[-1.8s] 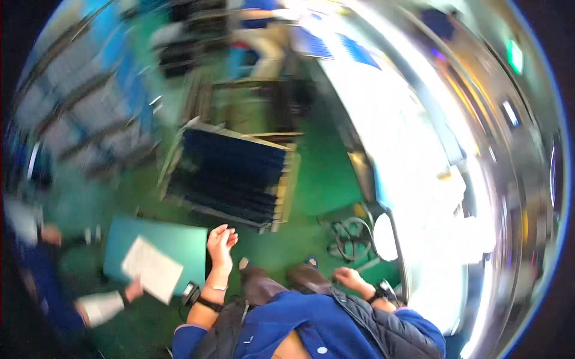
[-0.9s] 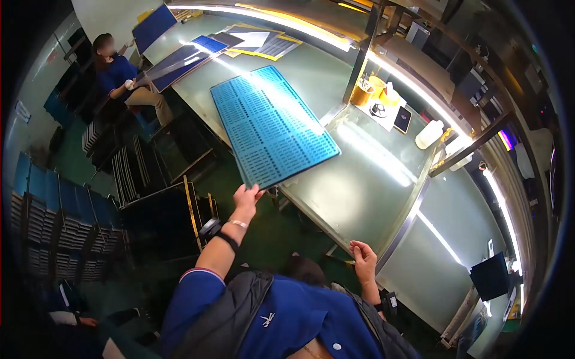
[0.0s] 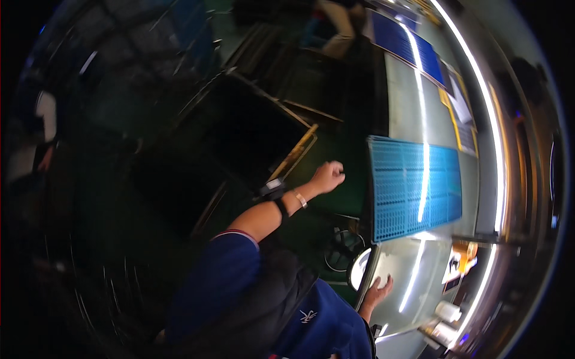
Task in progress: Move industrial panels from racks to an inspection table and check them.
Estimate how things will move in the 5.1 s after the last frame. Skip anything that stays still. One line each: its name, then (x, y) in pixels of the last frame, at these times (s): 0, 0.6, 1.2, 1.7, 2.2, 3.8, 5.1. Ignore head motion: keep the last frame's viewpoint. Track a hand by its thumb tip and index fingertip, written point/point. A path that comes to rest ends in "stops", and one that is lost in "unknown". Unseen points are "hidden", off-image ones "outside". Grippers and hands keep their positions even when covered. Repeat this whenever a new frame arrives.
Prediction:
blue panel: hidden hidden hidden (177, 172) (175, 173) (395, 292) (365, 294)
left hand: (341, 175)/(339, 168) (185, 194)/(181, 189) (196, 179)/(185, 179) (190, 174)/(180, 175) (184, 175)/(180, 176) (349, 315)/(354, 312) (376, 201)/(375, 199)
right hand: (379, 278)/(389, 275) (373, 274)/(374, 272) (286, 255)/(287, 254) (255, 257)/(256, 255) (246, 252)/(247, 249) (364, 350)/(367, 346) (330, 354)/(330, 349)

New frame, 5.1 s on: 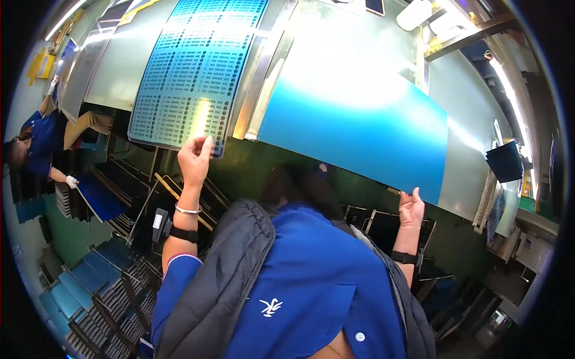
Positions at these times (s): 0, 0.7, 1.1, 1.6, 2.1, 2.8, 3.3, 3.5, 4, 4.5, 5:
transparent film with black dash pattern: (198, 67) (199, 64) (194, 63) (193, 58) (78, 48) (274, 121) (315, 128) (349, 126) (360, 120) (361, 120) (366, 124)
left hand: (208, 140)/(207, 139) (220, 159)/(219, 149) (207, 158)/(210, 154) (173, 136)/(173, 135) (227, 94)/(218, 80) (191, 197)/(193, 189) (218, 130)/(225, 103) (268, 116)/(269, 88) (270, 134)/(287, 109) (273, 138)/(287, 107) (274, 137)/(288, 106)
right hand: (418, 187)/(413, 184) (336, 101)/(334, 90) (251, 100)/(224, 78) (240, 86)/(226, 78) outside (278, 196)/(268, 183) (386, 209)/(384, 207) (426, 198)/(428, 193) (439, 183)/(441, 179) stops

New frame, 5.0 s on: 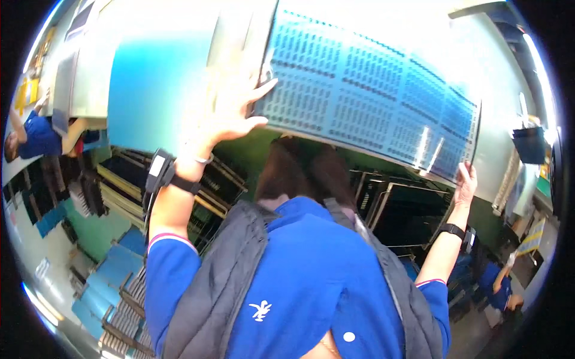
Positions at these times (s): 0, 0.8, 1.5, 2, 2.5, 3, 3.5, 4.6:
transparent film with black dash pattern: (376, 90) (363, 90) (366, 91) (370, 94) (381, 101) (379, 97) (377, 98) hidden
blue panel: (376, 92) (376, 92) (376, 92) (376, 92) (376, 92) (376, 92) (373, 97) (376, 73)
left hand: (261, 124)/(272, 84) (244, 131)/(260, 92) (263, 124)/(261, 96) (300, 8)/outside (281, 10)/(269, 2) (287, 35)/(270, 9) (260, 162)/(268, 127) (207, 148)/(186, 121)
right hand: (459, 163)/(461, 157) (461, 83)/(462, 78) (460, 85)/(468, 80) (451, 101)/(468, 90) (439, 178)/(460, 157) (445, 88)/(455, 79) (443, 174)/(456, 166) (368, 117)/(373, 94)

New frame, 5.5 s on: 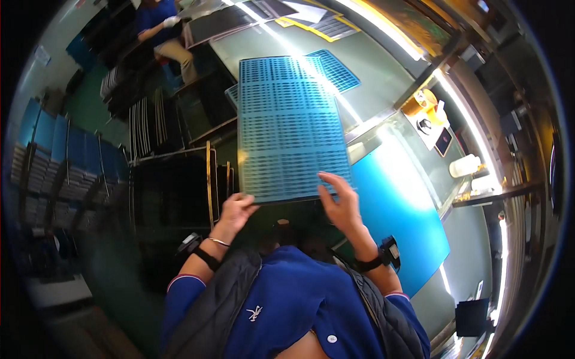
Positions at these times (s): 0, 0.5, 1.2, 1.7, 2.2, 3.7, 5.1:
blue panel: (289, 127) (308, 129) (227, 176) (113, 284) (143, 265) (158, 255) hidden
transparent film with black triangle and dot pattern: (289, 127) (305, 129) (320, 114) (354, 122) (363, 112) (339, 100) (410, 219)
left hand: (247, 195)/(248, 189) (279, 181)/(300, 183) (190, 213)/(188, 201) (120, 292)/(113, 291) (149, 271)/(139, 272) (160, 256)/(152, 260) (371, 168)/(372, 167)
right hand: (323, 189)/(326, 176) (299, 195)/(308, 189) (406, 134)/(403, 136) (409, 150)/(408, 152) (424, 149)/(422, 154) (392, 160)/(396, 163) (437, 306)/(431, 298)

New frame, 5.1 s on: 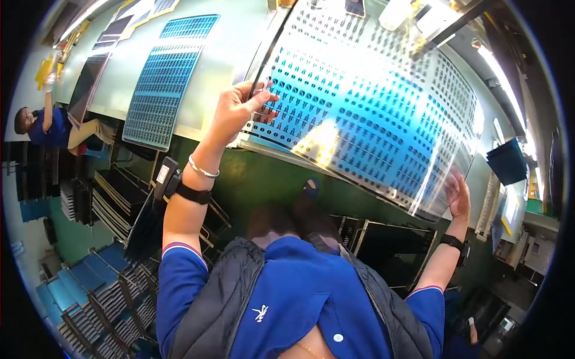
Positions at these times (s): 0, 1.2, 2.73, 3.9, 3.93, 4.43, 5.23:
transparent film with black triangle and dot pattern: (368, 108) (358, 126) (350, 127) (349, 125) (349, 124) (356, 126) (356, 126)
left hand: (268, 94)/(272, 90) (255, 142)/(278, 118) (239, 144)/(263, 121) (307, 85)/(300, 63) (306, 77)/(298, 57) (290, 52)/(283, 37) (288, 61)/(281, 49)
right hand: (466, 176)/(455, 169) (451, 172)/(453, 169) (437, 116)/(441, 110) (431, 115)/(439, 111) (431, 115)/(439, 111) (416, 189)/(435, 166) (401, 187)/(415, 156)

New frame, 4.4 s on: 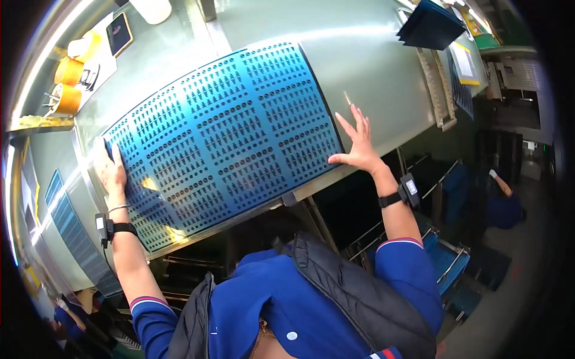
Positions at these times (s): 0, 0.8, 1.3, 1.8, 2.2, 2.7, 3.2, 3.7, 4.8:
blue panel: (220, 144) (220, 144) (220, 144) (225, 161) (217, 189) hidden hidden hidden hidden
transparent film with black triangle and dot pattern: (220, 144) (220, 144) (220, 144) (225, 161) (217, 189) hidden hidden hidden hidden
blue panel with patterned film: (76, 235) (76, 235) (76, 235) (76, 235) (76, 235) (76, 235) (76, 235) (88, 223) (96, 216)
left hand: (113, 145)/(99, 138) (120, 152)/(108, 146) (108, 160)/(98, 154) (177, 252)/(153, 244) (126, 260)/(129, 261) (71, 302)/(43, 270) (131, 268)/(113, 262) (127, 252)/(110, 243) (148, 262)/(128, 249)
right hand: (328, 156)/(336, 112) (304, 175)/(293, 134) (304, 70)/(315, 49) (344, 204)/(351, 175) (350, 190)/(336, 188) (427, 28)/(417, 22) unknown

